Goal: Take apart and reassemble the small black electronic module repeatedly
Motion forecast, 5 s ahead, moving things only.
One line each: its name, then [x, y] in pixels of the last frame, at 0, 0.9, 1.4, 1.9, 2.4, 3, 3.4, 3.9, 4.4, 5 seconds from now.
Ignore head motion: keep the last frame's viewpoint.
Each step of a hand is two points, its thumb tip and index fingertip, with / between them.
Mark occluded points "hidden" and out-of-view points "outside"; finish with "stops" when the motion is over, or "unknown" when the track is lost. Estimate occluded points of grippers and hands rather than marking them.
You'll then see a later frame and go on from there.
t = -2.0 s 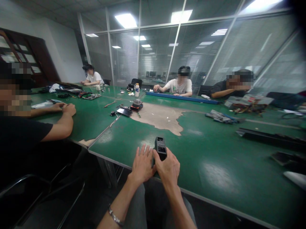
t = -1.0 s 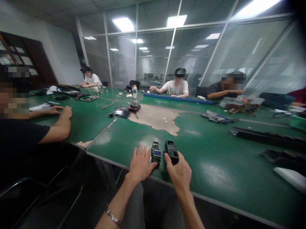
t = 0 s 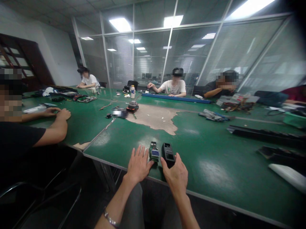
black plastic module casing: [168, 154] [169, 155] [157, 146] [154, 149] [153, 152] [154, 151] [154, 151] [154, 147] [159, 145] [167, 151]
right hand: [163, 158]/[178, 153] [166, 159]/[174, 155] [155, 149]/[160, 147] [150, 150]/[160, 146] [149, 156]/[158, 150] [149, 156]/[160, 151] [150, 153]/[154, 154] [151, 151]/[156, 150] [154, 149]/[161, 146] [163, 154]/[171, 151]

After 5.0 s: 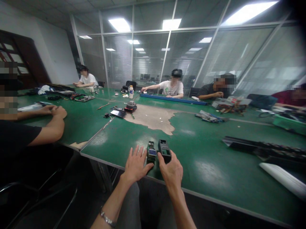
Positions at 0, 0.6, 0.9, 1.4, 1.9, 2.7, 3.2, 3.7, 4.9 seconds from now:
black plastic module casing: [164, 150] [165, 153] [165, 153] [165, 153] [165, 153] [155, 145] [152, 146] [151, 149] [152, 151]
right hand: [161, 153]/[168, 150] [162, 156]/[169, 153] [160, 157]/[171, 153] [160, 159]/[174, 154] [161, 158]/[169, 156] [153, 148]/[158, 146] [149, 149]/[156, 146] [148, 152]/[157, 147] [148, 158]/[158, 152]

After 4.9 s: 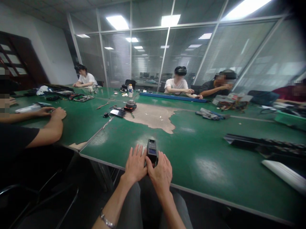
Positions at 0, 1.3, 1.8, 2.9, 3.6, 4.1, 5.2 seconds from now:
black plastic module casing: [152, 150] [152, 146] [159, 144] [164, 152] [165, 148] [152, 146] [151, 150]
right hand: [148, 158]/[159, 152] [148, 150]/[154, 147] [155, 148]/[163, 143] [160, 157]/[174, 152] [162, 153]/[170, 149] [149, 148]/[156, 145] [146, 156]/[161, 148]

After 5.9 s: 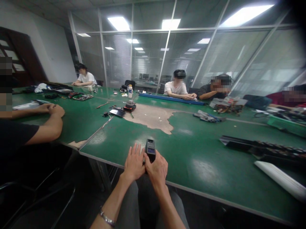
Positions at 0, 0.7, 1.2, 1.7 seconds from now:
black plastic module casing: [151, 149] [155, 142] [163, 148] [164, 152]
right hand: [147, 154]/[152, 151] [151, 148]/[157, 143] [160, 153]/[166, 148] [161, 156]/[168, 153]

